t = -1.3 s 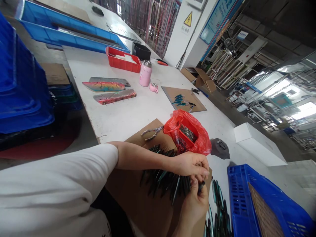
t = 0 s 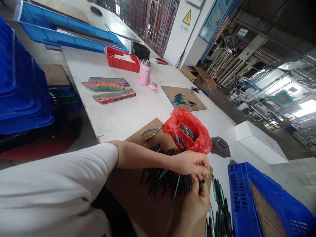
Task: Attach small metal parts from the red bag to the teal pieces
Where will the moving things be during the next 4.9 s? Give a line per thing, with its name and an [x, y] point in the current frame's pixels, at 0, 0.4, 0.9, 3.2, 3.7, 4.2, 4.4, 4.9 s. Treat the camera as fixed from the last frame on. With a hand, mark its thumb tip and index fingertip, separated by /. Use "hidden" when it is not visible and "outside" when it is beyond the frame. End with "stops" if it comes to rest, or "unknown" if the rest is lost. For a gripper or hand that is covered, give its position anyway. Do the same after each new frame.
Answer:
teal lure body: hidden hidden hidden [205, 187] [209, 185] [212, 182] [204, 173] [206, 180]
right hand: [196, 178]/[199, 176] [196, 178]/[199, 177] [196, 179]/[199, 177] [209, 188]/[212, 181] unknown

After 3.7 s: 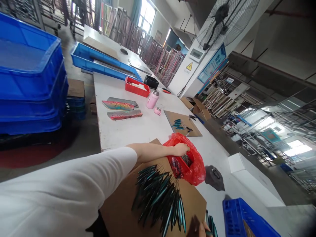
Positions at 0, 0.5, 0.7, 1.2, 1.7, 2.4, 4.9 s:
teal lure body: [202, 218] [206, 215] [198, 202] [200, 210] [197, 209] [197, 208] hidden

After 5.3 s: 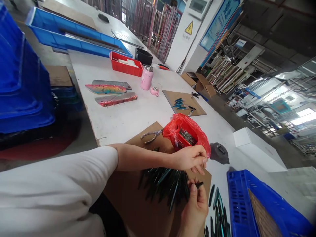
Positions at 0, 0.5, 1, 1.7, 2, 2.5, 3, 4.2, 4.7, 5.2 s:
left hand: [209, 160]/[206, 161] [210, 170]/[207, 169] [209, 171]/[206, 170] [207, 172]/[206, 171] [209, 177]/[207, 172] [208, 174]/[207, 171] [207, 177]/[207, 174] unknown

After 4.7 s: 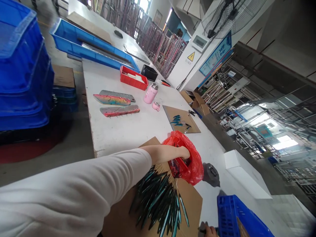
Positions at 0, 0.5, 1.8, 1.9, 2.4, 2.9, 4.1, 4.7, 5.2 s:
teal lure body: hidden hidden [199, 226] [199, 225] [191, 219] [190, 213] [192, 220] [193, 222] [193, 219]

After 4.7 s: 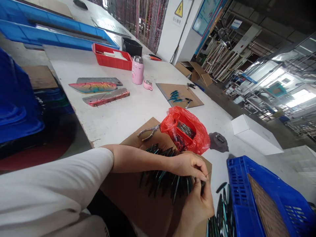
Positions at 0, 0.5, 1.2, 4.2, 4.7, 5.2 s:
teal lure body: [203, 185] [203, 183] [203, 183] [194, 176] [194, 176] hidden

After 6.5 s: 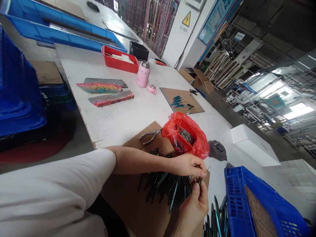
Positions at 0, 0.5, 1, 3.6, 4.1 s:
left hand: [208, 177]/[204, 176] [208, 177]/[204, 176] [205, 179]/[201, 178] [192, 136]/[190, 136] [197, 182]/[195, 182]

